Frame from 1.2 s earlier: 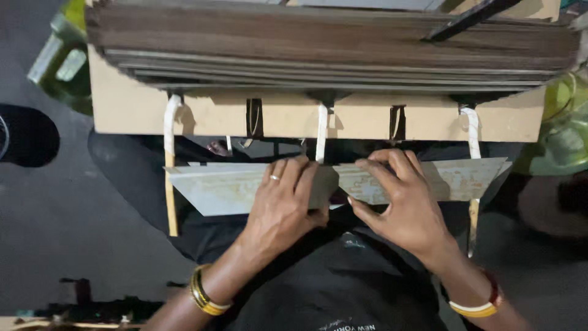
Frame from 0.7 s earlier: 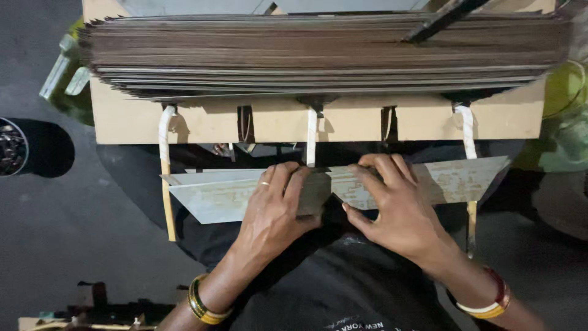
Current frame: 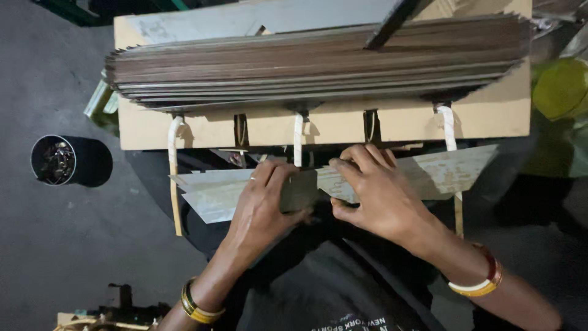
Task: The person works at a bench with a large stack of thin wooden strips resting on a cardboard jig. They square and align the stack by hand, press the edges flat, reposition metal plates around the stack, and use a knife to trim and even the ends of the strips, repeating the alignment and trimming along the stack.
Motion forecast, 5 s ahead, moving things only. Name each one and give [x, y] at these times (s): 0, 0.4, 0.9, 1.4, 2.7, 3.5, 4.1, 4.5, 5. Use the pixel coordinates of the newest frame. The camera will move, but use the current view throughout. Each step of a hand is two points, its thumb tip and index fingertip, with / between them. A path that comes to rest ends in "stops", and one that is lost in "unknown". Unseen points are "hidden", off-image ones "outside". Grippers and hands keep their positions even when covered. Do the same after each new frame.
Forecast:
bunch of grey trapezoid metal plates: [322, 184] [325, 181] [320, 183] [314, 183] [324, 178] [296, 190] [303, 186] stops
left hand: [307, 212]/[295, 169] [309, 206]/[300, 160] [308, 210]/[299, 163] [313, 207]/[301, 163] [314, 211]/[303, 160] [280, 223]/[269, 180] [275, 215]/[270, 179] stops
right hand: [335, 205]/[337, 164] [342, 201]/[347, 158] [340, 200]/[341, 162] [342, 198]/[344, 161] [350, 194]/[344, 152] [478, 193]/[508, 171] [465, 179]/[486, 163] [473, 180]/[490, 160] [489, 180]/[497, 161]

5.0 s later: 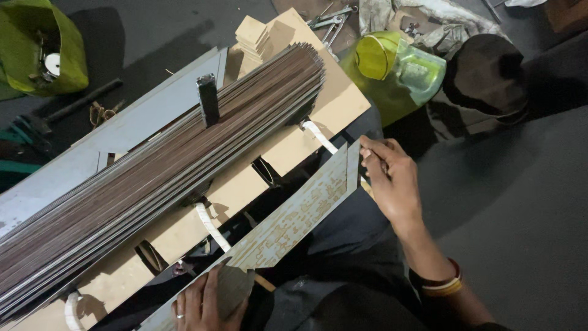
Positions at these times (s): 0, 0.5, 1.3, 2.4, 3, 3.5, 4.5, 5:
bunch of grey trapezoid metal plates: [243, 255] [243, 254] [260, 241] [273, 222] [264, 246] stops
single thin notched metal plate: hidden hidden hidden hidden [162, 219] [157, 221] [177, 205] [186, 194]
left hand: [244, 299]/[216, 266] [246, 300]/[218, 263] [260, 281]/[228, 246] [242, 261]/[243, 242] outside outside outside/[7, 325] [165, 220]/[146, 206]
right hand: [366, 153]/[361, 136] [364, 159]/[365, 137] [385, 137]/[381, 132] [319, 211]/[307, 191] [236, 186]/[234, 182] [238, 187]/[236, 183] [221, 174]/[223, 176] [204, 172]/[216, 173]

